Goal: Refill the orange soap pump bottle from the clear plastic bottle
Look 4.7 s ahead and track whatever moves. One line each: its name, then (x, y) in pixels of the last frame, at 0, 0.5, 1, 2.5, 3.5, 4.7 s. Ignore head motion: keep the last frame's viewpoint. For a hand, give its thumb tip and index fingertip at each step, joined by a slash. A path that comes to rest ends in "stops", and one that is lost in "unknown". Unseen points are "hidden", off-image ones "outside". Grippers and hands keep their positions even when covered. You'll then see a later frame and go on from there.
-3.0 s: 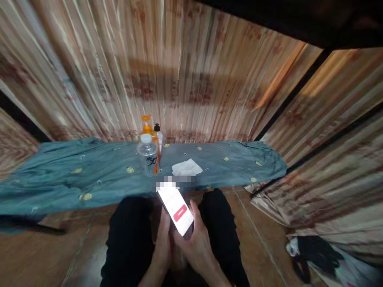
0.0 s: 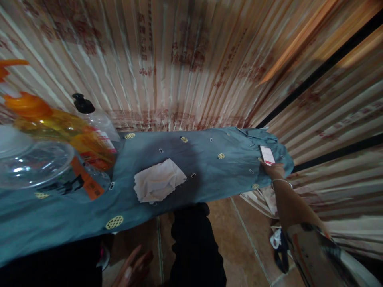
clear plastic bottle: (57, 169) (57, 169) (57, 169) (71, 172) (72, 173) (74, 171)
white bottle cap: (9, 143) (9, 143) (9, 143) (13, 142) outside outside
right hand: (258, 156)/(277, 161) (250, 166)/(271, 167) (163, 157)/(183, 132) outside/(64, 142) (11, 159)/(53, 145) (38, 154)/(40, 143)

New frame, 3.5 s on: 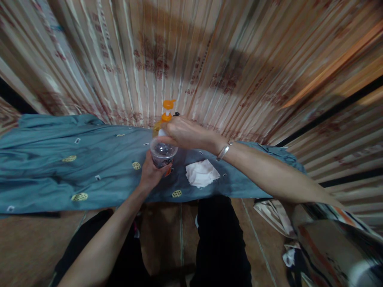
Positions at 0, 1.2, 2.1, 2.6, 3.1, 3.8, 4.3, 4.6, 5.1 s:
white bottle cap: (163, 132) (163, 133) (164, 133) (170, 128) (207, 158) (235, 181) (243, 183) stops
right hand: (156, 140)/(164, 136) (163, 139)/(162, 134) (166, 140)/(161, 135) (167, 134)/(162, 130) unknown

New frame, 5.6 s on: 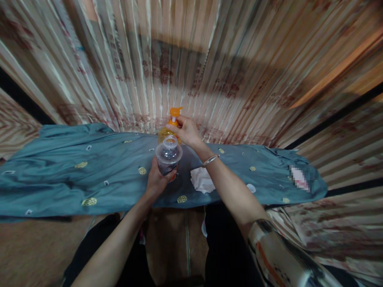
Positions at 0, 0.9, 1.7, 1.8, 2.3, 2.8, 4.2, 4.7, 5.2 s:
orange soap bottle: (174, 142) (192, 156) (198, 164) (197, 166) (197, 166) (196, 163) (201, 162) stops
orange pump head with tube: (181, 120) (205, 126) (213, 133) (211, 134) (203, 138) (201, 134) (214, 135) (209, 134) (211, 135)
white paper tissue: (202, 180) (202, 180) (202, 180) (202, 180) (212, 179) (209, 177) (215, 176) stops
left hand: (175, 170)/(163, 155) (168, 173)/(149, 153) (197, 187)/(182, 159) (199, 185)/(182, 158) (201, 179)/(188, 163) (201, 176)/(187, 160) (203, 177)/(190, 161) stops

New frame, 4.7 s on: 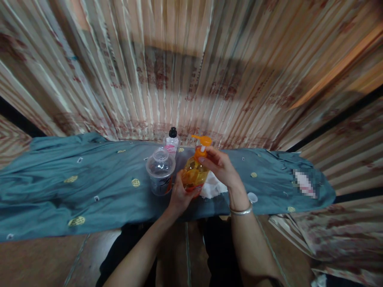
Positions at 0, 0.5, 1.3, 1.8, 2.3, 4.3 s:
orange pump head with tube: (202, 146) (205, 147) (211, 148) (208, 147) (208, 146) (350, 128)
right hand: (195, 159)/(197, 155) (195, 159)/(196, 152) (196, 159)/(203, 153) (196, 161)/(200, 155) (195, 161)/(199, 153) (289, 142)/(310, 129)

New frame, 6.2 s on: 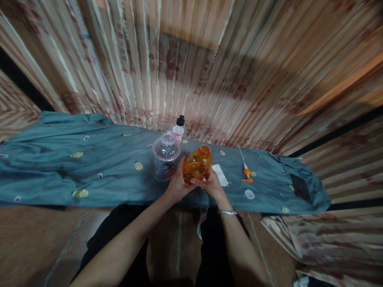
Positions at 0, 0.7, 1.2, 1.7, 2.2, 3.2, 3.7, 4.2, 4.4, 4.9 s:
clear plastic bottle: (166, 158) (166, 158) (166, 155) (166, 154) (177, 156) (184, 160) (193, 161) (202, 161) (202, 160) (190, 156)
orange soap bottle: (197, 165) (229, 162) (222, 161) (222, 160) (221, 159) (226, 161) (240, 157) stops
left hand: (199, 183)/(184, 156) (176, 188)/(167, 169) (172, 176)/(150, 151) (172, 174)/(160, 161) (176, 174)/(168, 160) (185, 185)/(175, 167) unknown
right hand: (189, 181)/(195, 166) (220, 165)/(229, 162) (212, 168)/(224, 164) (210, 170)/(220, 165) (209, 171)/(220, 165) (224, 170)/(235, 162) (177, 182)/(192, 156) (183, 170)/(198, 156) (182, 169)/(197, 156) (224, 165)/(254, 150)

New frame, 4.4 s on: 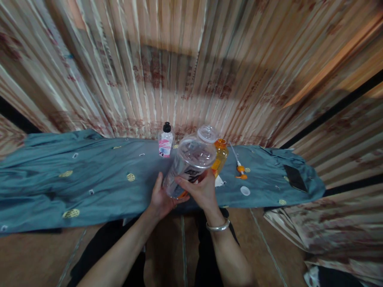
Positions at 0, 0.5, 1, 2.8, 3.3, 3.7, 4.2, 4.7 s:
clear plastic bottle: (191, 164) (180, 162) (180, 161) (173, 160) (172, 163) (174, 162) (177, 161) hidden
orange soap bottle: (219, 156) (219, 156) (208, 156) (211, 157) (212, 159) (214, 160) (216, 158) (217, 158)
left hand: (164, 169)/(182, 175) (160, 165)/(173, 169) (160, 167)/(167, 163) (152, 164)/(154, 162) (150, 164)/(150, 161) unknown
right hand: (171, 176)/(185, 160) (212, 166)/(240, 147) (200, 164)/(208, 155) (201, 167)/(213, 157) (202, 170)/(213, 157) (203, 170)/(213, 158) (205, 166)/(217, 157) (205, 166)/(218, 158)

